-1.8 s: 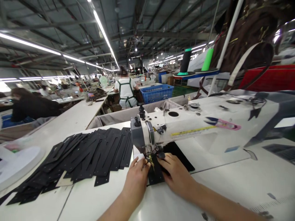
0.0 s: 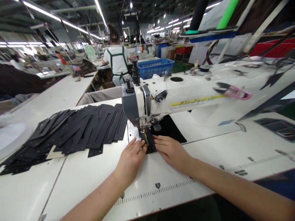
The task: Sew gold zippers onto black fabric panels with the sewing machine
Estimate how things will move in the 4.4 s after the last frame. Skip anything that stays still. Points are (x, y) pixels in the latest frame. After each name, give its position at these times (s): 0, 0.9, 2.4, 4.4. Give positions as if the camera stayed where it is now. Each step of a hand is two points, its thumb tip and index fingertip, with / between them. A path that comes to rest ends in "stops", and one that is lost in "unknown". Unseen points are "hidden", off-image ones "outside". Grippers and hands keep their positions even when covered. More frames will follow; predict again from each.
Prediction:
black fabric panel with gold zipper and slotted trim: (159, 132) (159, 126) (159, 125) (169, 139)
left hand: (143, 151)/(148, 147) (140, 140)/(145, 137) (139, 133)/(142, 136) (146, 142)/(147, 139)
right hand: (157, 149)/(149, 148) (154, 133)/(149, 137) (153, 131)/(150, 130) (167, 126)/(169, 129)

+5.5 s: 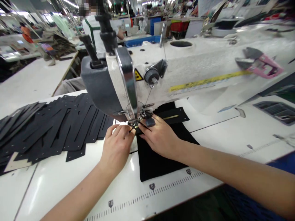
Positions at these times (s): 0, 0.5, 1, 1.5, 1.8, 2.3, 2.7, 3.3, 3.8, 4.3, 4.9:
black fabric panel with gold zipper and slotted trim: (164, 132) (164, 131) (163, 131) (162, 128) (162, 126) (159, 129) (145, 163) (153, 164) (150, 165) (158, 160) (160, 156)
left hand: (134, 136)/(136, 133) (134, 136)/(137, 132) (135, 134)/(137, 131) (132, 131)/(136, 130) (132, 130)/(134, 131) (128, 131)/(134, 131) (128, 160)/(135, 155) (135, 148)/(140, 141) (133, 145)/(139, 145) (129, 172)/(138, 169) (131, 153)/(138, 144)
right hand: (142, 134)/(139, 127) (140, 135)/(139, 126) (140, 134)/(137, 126) (139, 132)/(137, 126) (140, 131)/(137, 125) (141, 130)/(139, 121) (177, 189)/(156, 173) (180, 172)/(167, 170) (182, 216)/(152, 211) (164, 125)/(161, 121) (169, 117)/(162, 115)

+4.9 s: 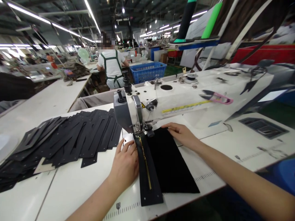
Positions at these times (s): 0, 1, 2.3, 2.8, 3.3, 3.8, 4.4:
black fabric panel with gold zipper and slotted trim: (160, 163) (159, 163) (159, 162) (160, 161) (159, 155) (157, 151) (154, 142)
left hand: (137, 160)/(142, 152) (136, 159)/(142, 150) (135, 159)/(142, 148) (137, 159)/(143, 148) (137, 152)/(143, 145) (138, 159)/(143, 154) (138, 146)/(141, 145)
right hand: (167, 130)/(162, 128) (169, 130)/(163, 130) (145, 157)/(143, 147) (149, 154)/(141, 141) (146, 151)/(141, 138) (148, 155)/(143, 145) (145, 145)/(140, 139)

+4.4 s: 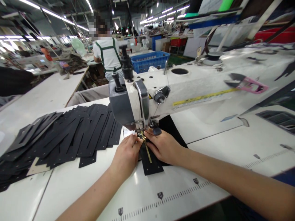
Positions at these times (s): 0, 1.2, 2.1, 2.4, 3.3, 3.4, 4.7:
black fabric panel with gold zipper and slotted trim: (159, 140) (158, 140) (159, 139) (160, 138) (159, 126) (159, 129) (153, 131)
left hand: (141, 144)/(144, 143) (138, 154)/(145, 146) (142, 165)/(151, 160) (144, 161)/(150, 156) (139, 143)/(144, 140) (138, 147)/(142, 141) (139, 142)/(140, 140)
right hand: (148, 143)/(143, 136) (150, 174)/(145, 150) (154, 166)/(146, 161) (154, 161)/(145, 156) (147, 143)/(141, 140) (150, 144)/(144, 138) (148, 138)/(144, 137)

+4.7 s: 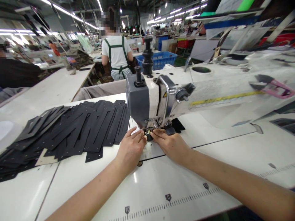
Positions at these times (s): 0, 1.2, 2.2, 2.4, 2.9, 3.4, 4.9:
black fabric panel with gold zipper and slotted trim: (161, 130) (174, 131) (178, 141) (176, 148) (177, 145) (178, 147) (175, 142)
left hand: (147, 140)/(148, 139) (172, 166)/(178, 151) (146, 150)/(145, 157) (165, 181)/(167, 182) (185, 175)/(201, 163) (145, 145)/(148, 140) (145, 137)/(147, 137)
right hand: (156, 137)/(151, 136) (180, 148)/(176, 152) unknown

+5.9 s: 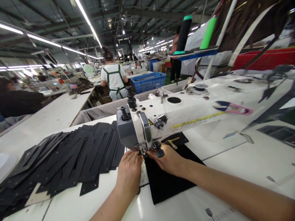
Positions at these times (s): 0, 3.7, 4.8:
black fabric panel with gold zipper: hidden outside (178, 194)
black slotted trim strip: hidden (112, 220) outside
left hand: (140, 159)/(144, 161) outside outside
right hand: (151, 156)/(143, 155) outside outside/(200, 218)

